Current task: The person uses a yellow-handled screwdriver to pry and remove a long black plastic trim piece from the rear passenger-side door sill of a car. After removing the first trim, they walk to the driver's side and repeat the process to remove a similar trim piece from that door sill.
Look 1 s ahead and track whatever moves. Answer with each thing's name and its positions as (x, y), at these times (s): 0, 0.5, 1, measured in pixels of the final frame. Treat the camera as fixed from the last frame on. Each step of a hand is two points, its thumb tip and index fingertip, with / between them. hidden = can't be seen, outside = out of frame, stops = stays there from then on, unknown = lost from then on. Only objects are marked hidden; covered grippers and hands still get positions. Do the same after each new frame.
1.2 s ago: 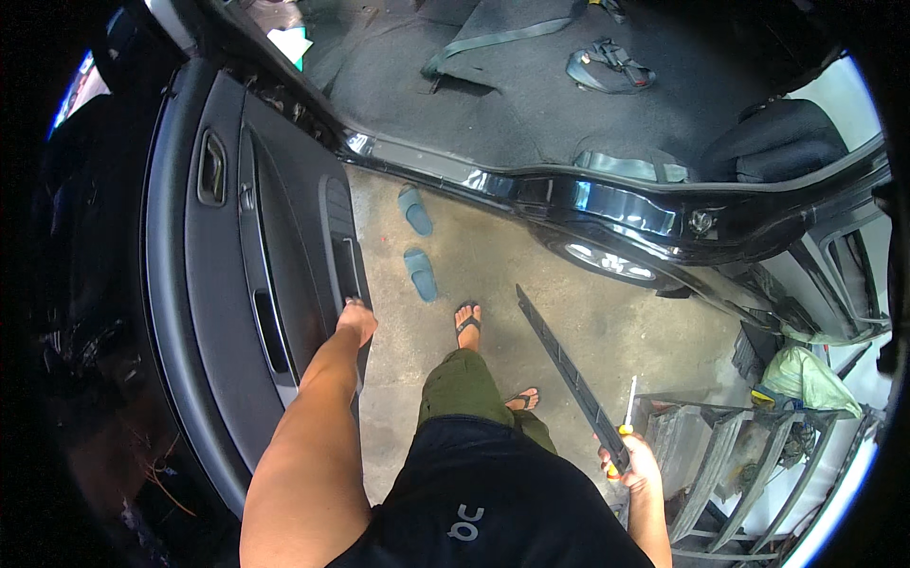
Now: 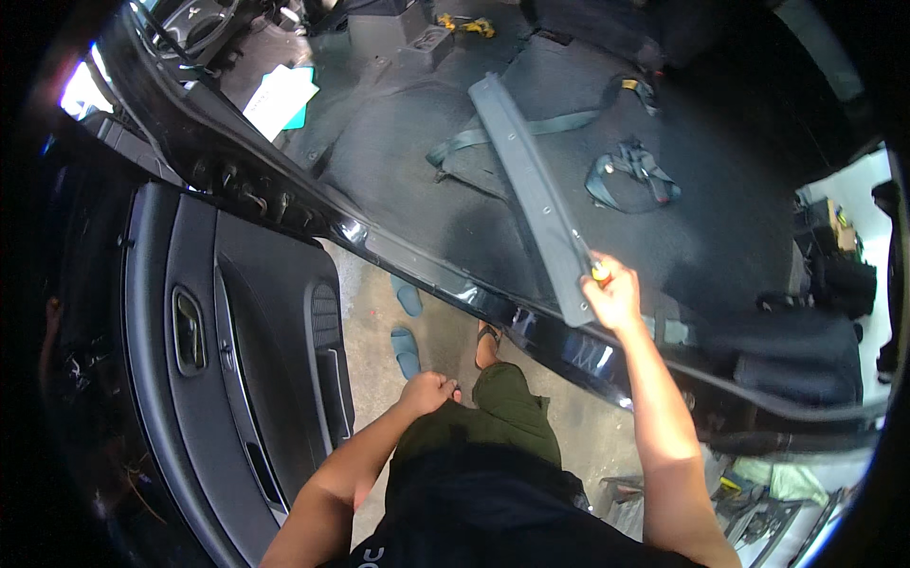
long black plastic trim piece: (533, 192) (546, 160) (548, 169)
yellow-handled screwdriver: (596, 268) (592, 237) (475, 310)
left hand: (455, 381)/(444, 388) (437, 323)/(442, 333) (474, 301)/(483, 302)
right hand: (589, 282)/(594, 258) (584, 254)/(584, 245) (467, 319)/(471, 317)

